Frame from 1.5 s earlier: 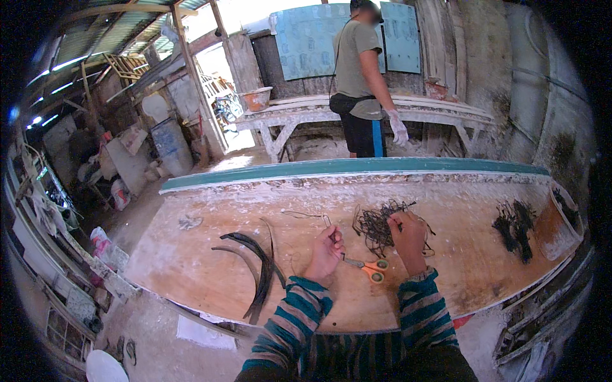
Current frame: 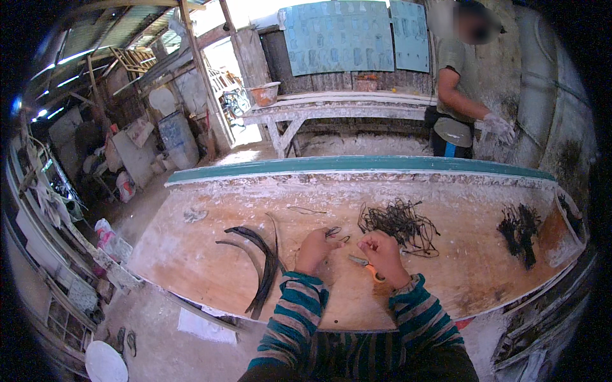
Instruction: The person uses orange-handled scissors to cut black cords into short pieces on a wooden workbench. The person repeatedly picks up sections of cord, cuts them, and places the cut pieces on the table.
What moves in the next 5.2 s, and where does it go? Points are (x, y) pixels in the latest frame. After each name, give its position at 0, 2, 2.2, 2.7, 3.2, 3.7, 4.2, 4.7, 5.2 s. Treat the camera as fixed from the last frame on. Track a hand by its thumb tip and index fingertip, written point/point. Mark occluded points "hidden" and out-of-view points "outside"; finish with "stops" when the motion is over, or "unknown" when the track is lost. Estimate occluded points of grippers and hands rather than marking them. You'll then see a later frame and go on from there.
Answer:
small bundle of black cord loops: (333, 234) (345, 241) (348, 241) (339, 236) (330, 235) (334, 237) (346, 240) (331, 236) (332, 235)
left hand: (341, 241)/(333, 232) (349, 228)/(357, 227) (356, 230)/(365, 230) (334, 220)/(342, 228) (327, 218)/(335, 225) (334, 220)/(343, 224) (347, 226)/(356, 232) (325, 218)/(335, 227) (327, 218)/(336, 226)
right hand: (361, 245)/(365, 243) (375, 237)/(378, 234) (363, 244)/(364, 241) (373, 234)/(375, 230) (387, 238)/(391, 234) (387, 233)/(391, 232) (356, 255)/(357, 253) (386, 248)/(389, 240) (384, 254)/(388, 246)

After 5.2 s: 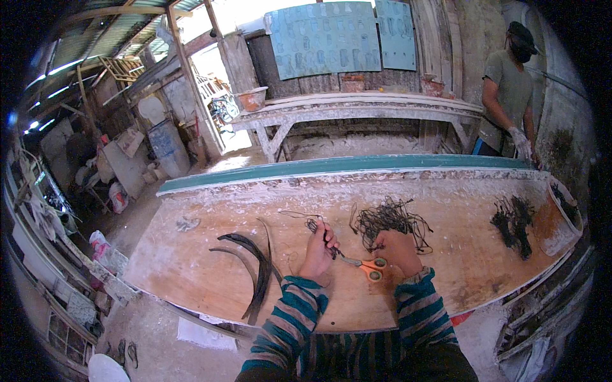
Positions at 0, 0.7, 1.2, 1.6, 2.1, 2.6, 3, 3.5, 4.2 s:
small bundle of black cord loops: (323, 238) (327, 239) (319, 236) (350, 248) (366, 248) (341, 221) (334, 226) (329, 237) (279, 307)
left hand: (317, 220)/(328, 228) (323, 221)/(333, 229) (313, 219)/(324, 226) (348, 234)/(360, 239) (376, 244)/(381, 242) (336, 208)/(348, 220) (322, 210)/(336, 222) (319, 225)/(334, 235) (264, 293)/(280, 296)
right hand: (377, 254)/(380, 246) (383, 229)/(383, 220) (376, 234)/(372, 230) (361, 248)/(357, 243) (373, 239)/(372, 233) unknown

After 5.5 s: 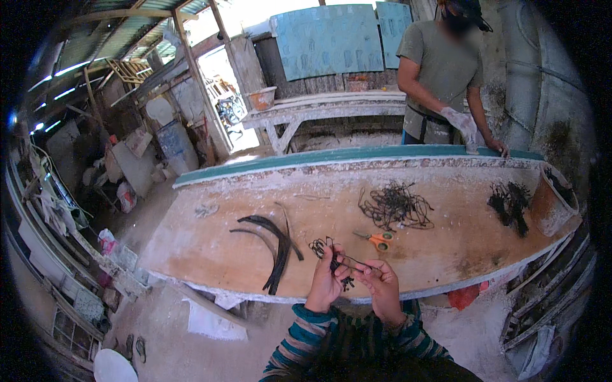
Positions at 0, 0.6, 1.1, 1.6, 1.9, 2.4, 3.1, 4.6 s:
small bundle of black cord loops: (334, 262) (356, 217) (356, 227) (344, 219) (342, 217) (347, 216) (338, 216) (331, 214)
left hand: (323, 247)/(340, 249) (352, 199)/(364, 213) (361, 214)/(364, 224) (342, 204)/(348, 207) (342, 202)/(348, 204) (341, 202)/(350, 210) (322, 199)/(338, 212) (332, 198)/(335, 205)
right hand: (369, 267)/(368, 259) (371, 210)/(366, 213) (382, 200)/(378, 199) (404, 205)/(406, 202) (393, 202)/(394, 198) (361, 229)/(360, 223) (402, 206)/(403, 199) (366, 225)/(366, 222)

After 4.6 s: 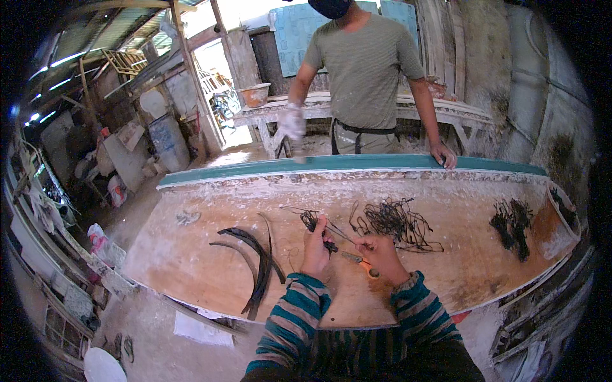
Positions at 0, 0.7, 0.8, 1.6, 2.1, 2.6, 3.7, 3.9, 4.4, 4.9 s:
small bundle of black cord loops: (319, 233) (336, 237) (338, 237) (338, 239) (326, 238) (327, 239) (347, 243) (337, 238) (332, 238) (347, 242)
left hand: (321, 215)/(324, 222) (334, 220)/(345, 220) (338, 222)/(349, 223) (332, 219)/(341, 231) (317, 217)/(327, 229) (317, 216)/(329, 228) (350, 229)/(355, 238) (338, 221)/(343, 231) (333, 220)/(339, 226) (357, 231)/(359, 232)
right hand: (358, 247)/(357, 243) (361, 243)/(359, 239) (360, 243)/(358, 239) (349, 255)/(352, 251) (386, 229)/(389, 225) (380, 246)/(383, 240) (357, 247)/(357, 249) (374, 240)/(376, 238) (377, 244)/(381, 242) (362, 245)/(363, 244)

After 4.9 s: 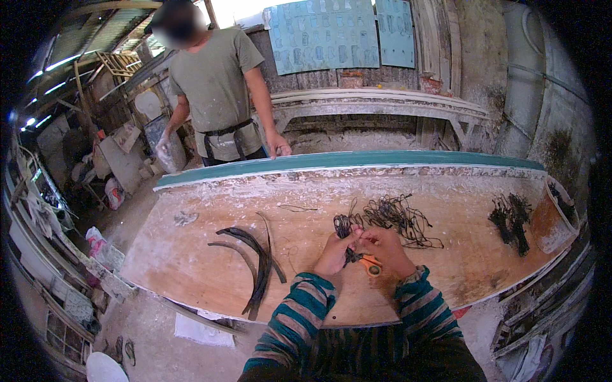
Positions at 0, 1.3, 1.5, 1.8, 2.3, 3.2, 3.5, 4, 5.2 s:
small bundle of black cord loops: (347, 240) (330, 235) (332, 235) (334, 236) (342, 237) (323, 234) (323, 232) (324, 231) (303, 226)
left hand: (357, 228)/(359, 229) (332, 223)/(335, 216) (334, 224)/(338, 218) (338, 226)/(341, 220) (343, 221)/(353, 219) (322, 223)/(326, 221) (326, 220)/(328, 217) (328, 218)/(330, 214) (298, 210)/(307, 207)
right hand: (363, 242)/(363, 241) (368, 253)/(369, 251) (367, 255)/(369, 252) (381, 247)/(383, 242) (369, 235)/(372, 230) (368, 252)/(357, 240) (366, 252)/(356, 244) (365, 239)/(364, 238) (354, 253)/(349, 244)

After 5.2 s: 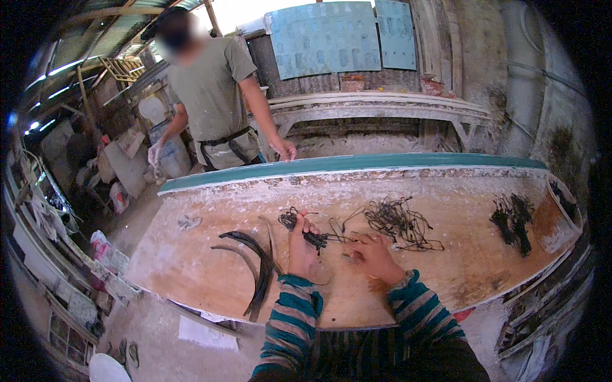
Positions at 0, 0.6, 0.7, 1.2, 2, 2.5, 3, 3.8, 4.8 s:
small bundle of black cord loops: (303, 230) (310, 234) (316, 236) (329, 239) (337, 239) (336, 239) (329, 239) stops
left hand: (297, 215)/(307, 211) (306, 217)/(313, 214) (314, 219)/(321, 217) (328, 220)/(337, 222) (337, 225)/(347, 225) (335, 223)/(342, 225) (325, 220)/(334, 222) (334, 222)/(339, 223) (334, 222)/(339, 226)
right hand: (354, 256)/(349, 247) (368, 243)/(364, 242) (367, 240)/(364, 238) (355, 253)/(351, 251) (354, 249)/(352, 242) (353, 254)/(349, 246) (393, 234)/(397, 231) (387, 230)/(394, 229) (400, 224)/(402, 227)

